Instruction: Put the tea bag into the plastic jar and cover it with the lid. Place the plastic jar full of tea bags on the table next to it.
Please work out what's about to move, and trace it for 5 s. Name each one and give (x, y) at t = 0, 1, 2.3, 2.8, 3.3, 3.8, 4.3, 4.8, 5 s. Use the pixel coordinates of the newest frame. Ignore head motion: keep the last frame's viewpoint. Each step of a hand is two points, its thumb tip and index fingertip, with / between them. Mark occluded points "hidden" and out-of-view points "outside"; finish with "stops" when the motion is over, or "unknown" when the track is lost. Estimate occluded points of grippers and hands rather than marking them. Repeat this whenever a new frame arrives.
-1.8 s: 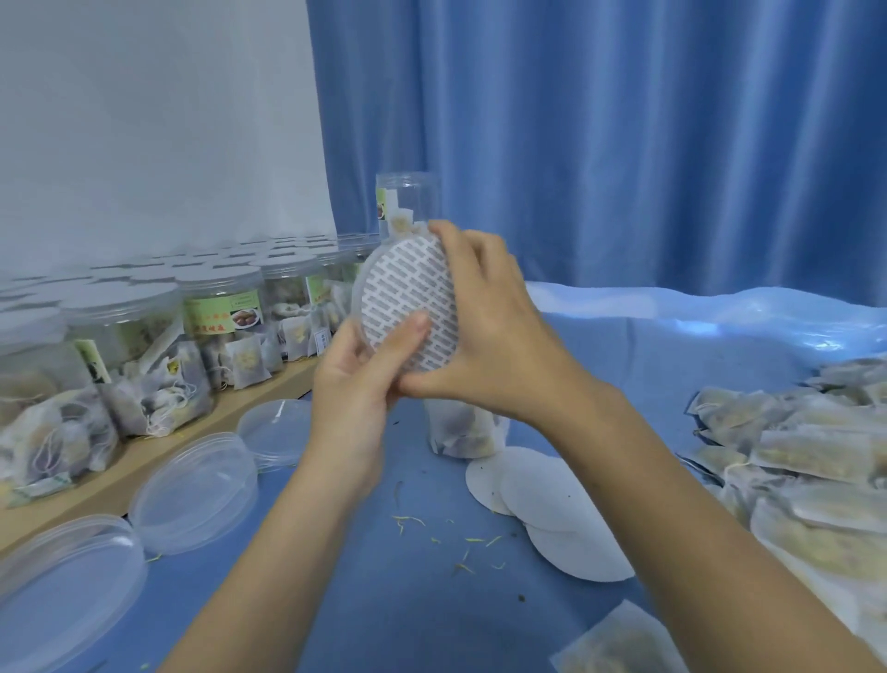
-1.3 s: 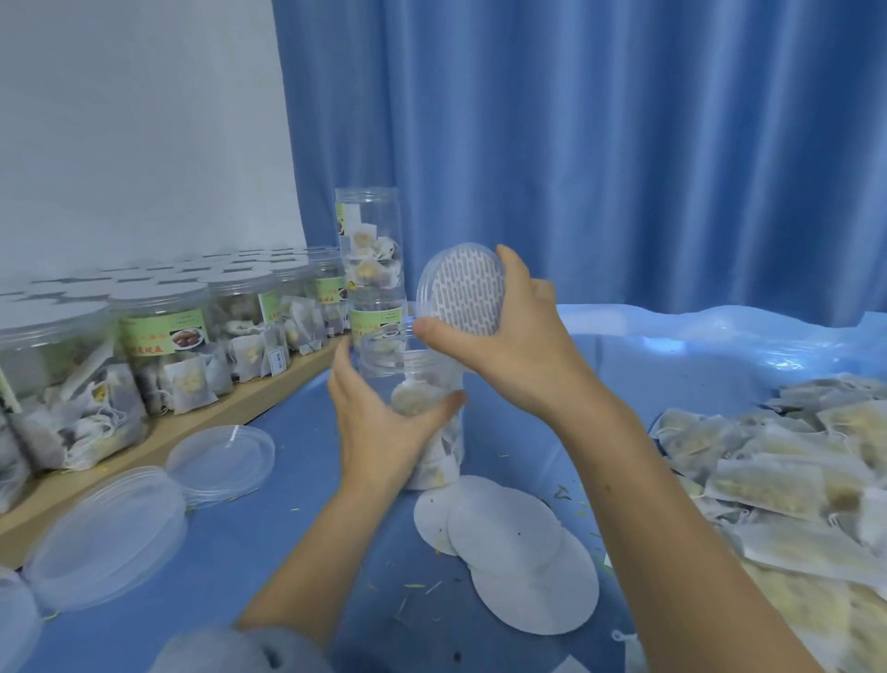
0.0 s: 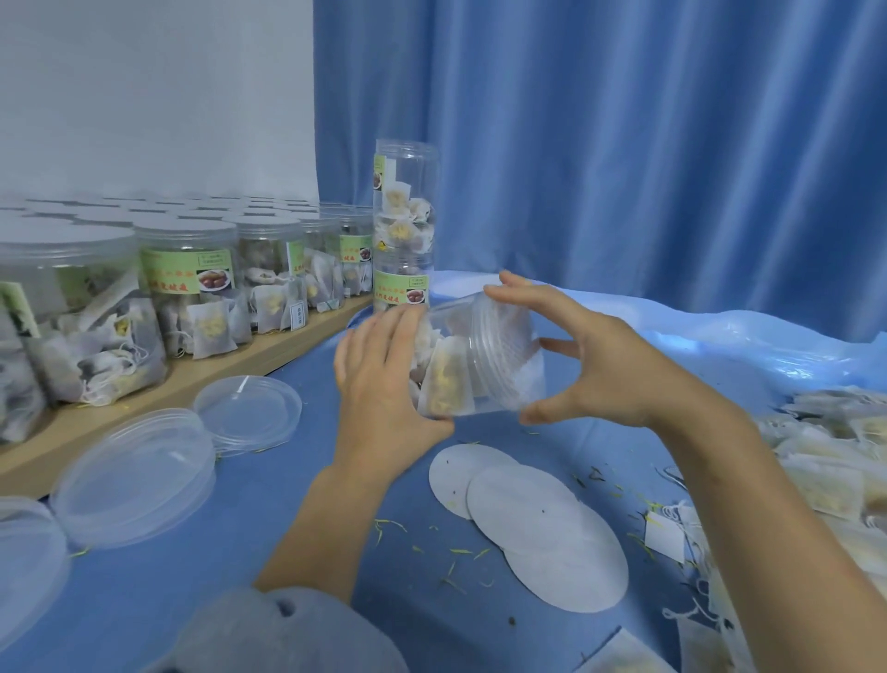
clear plastic jar of tea bags: (455, 364) (430, 304) outside outside hidden hidden hidden hidden hidden
clear lid with printed liner: (507, 348) (453, 238) outside outside hidden hidden hidden hidden hidden
clear plastic jar with green label: (405, 201) (405, 201) (405, 201) (405, 201) (405, 201) (410, 204) (428, 175) (408, 380) (434, 399)
left hand: (448, 419)/(417, 311) (467, 372)/(398, 268) outside outside (454, 182)/(431, 164) (436, 184)/(386, 131) (443, 194)/(420, 129) (441, 402)/(386, 342) (469, 438)/(403, 350)
right hand: (516, 420)/(483, 292) (438, 297)/(529, 215) outside outside (448, 153)/(449, 151) (459, 205)/(462, 196) (429, 199)/(450, 102) (424, 409)/(476, 306) (485, 494)/(498, 470)

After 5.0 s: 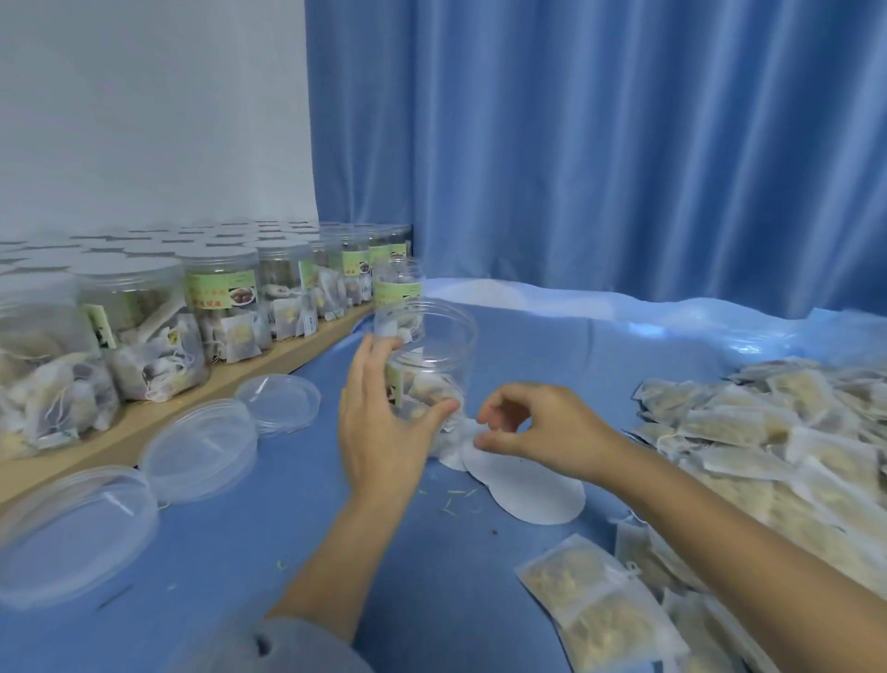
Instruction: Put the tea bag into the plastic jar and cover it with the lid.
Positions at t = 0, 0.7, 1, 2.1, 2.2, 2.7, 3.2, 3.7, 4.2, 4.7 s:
clear plastic jar with green label: (428, 375) (427, 386) (428, 381) (437, 359) (437, 359) (437, 359) (437, 359) (437, 359) (432, 378) (439, 368)
clear plastic lid: (277, 400) (277, 400) (277, 400) (277, 400) (275, 390) (358, 309) (442, 348) (481, 348) (423, 308) (440, 310)
white round seal liner: (502, 465) (502, 465) (502, 465) (457, 422) (458, 420) (469, 377) (459, 330) (480, 347) (422, 307) (439, 307)
white round seal liner: (541, 495) hidden hidden hidden hidden (560, 416) (535, 444) stops
tea bag: hidden (506, 502) (475, 276) (428, 354) (428, 354) (428, 354) hidden hidden hidden hidden
left hand: (456, 402)/(402, 335) (424, 412)/(377, 386) (439, 424)/(387, 390) (326, 411)/(294, 376) (307, 413)/(292, 385) (356, 334)/(342, 301) (376, 329)/(406, 322) (413, 346)/(412, 345) (461, 401)/(395, 340) (469, 424)/(398, 347)
right hand: (470, 442)/(479, 423) (507, 492)/(485, 466) (478, 273)/(483, 262) (455, 453)/(448, 373) (456, 446)/(447, 372) (459, 401)/(479, 343) (465, 336)/(481, 316) (478, 343)/(476, 310) (395, 351)/(393, 292) (414, 360)/(414, 294)

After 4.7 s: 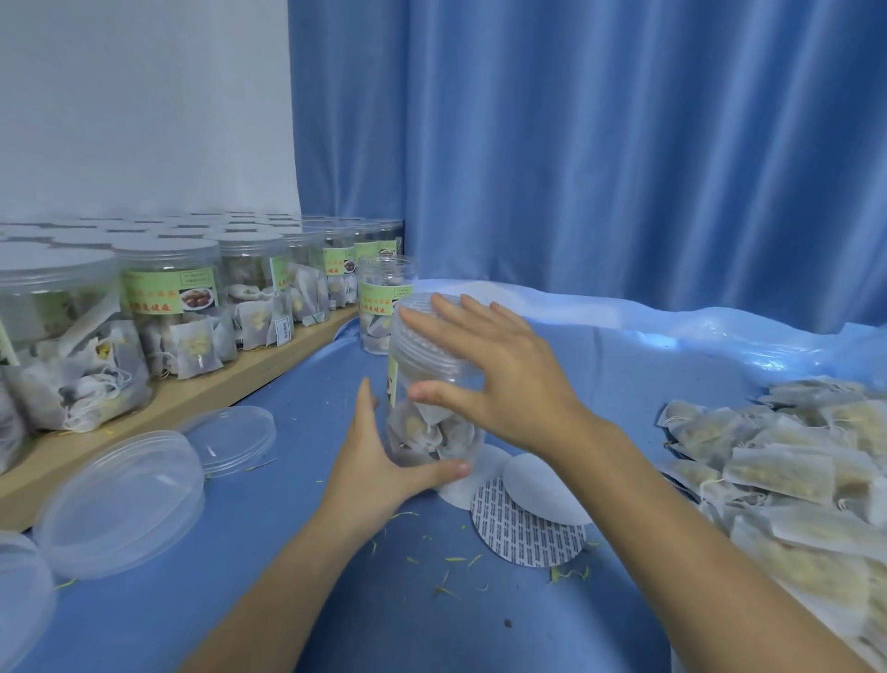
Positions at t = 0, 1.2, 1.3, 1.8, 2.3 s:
clear plastic jar with green label: (434, 395) (417, 387) (420, 392) (436, 345) outside
clear plastic lid: (438, 326) (467, 348) (466, 354) (473, 266) hidden
white round seal liner: (438, 323) (470, 344) (467, 348) (465, 264) outside
left hand: (472, 470)/(383, 365) (430, 453)/(397, 337) (442, 461)/(400, 349) (482, 412)/(389, 308) outside
right hand: (403, 388)/(404, 303) (421, 373)/(447, 267) (427, 365)/(436, 282) (439, 363)/(458, 294) outside

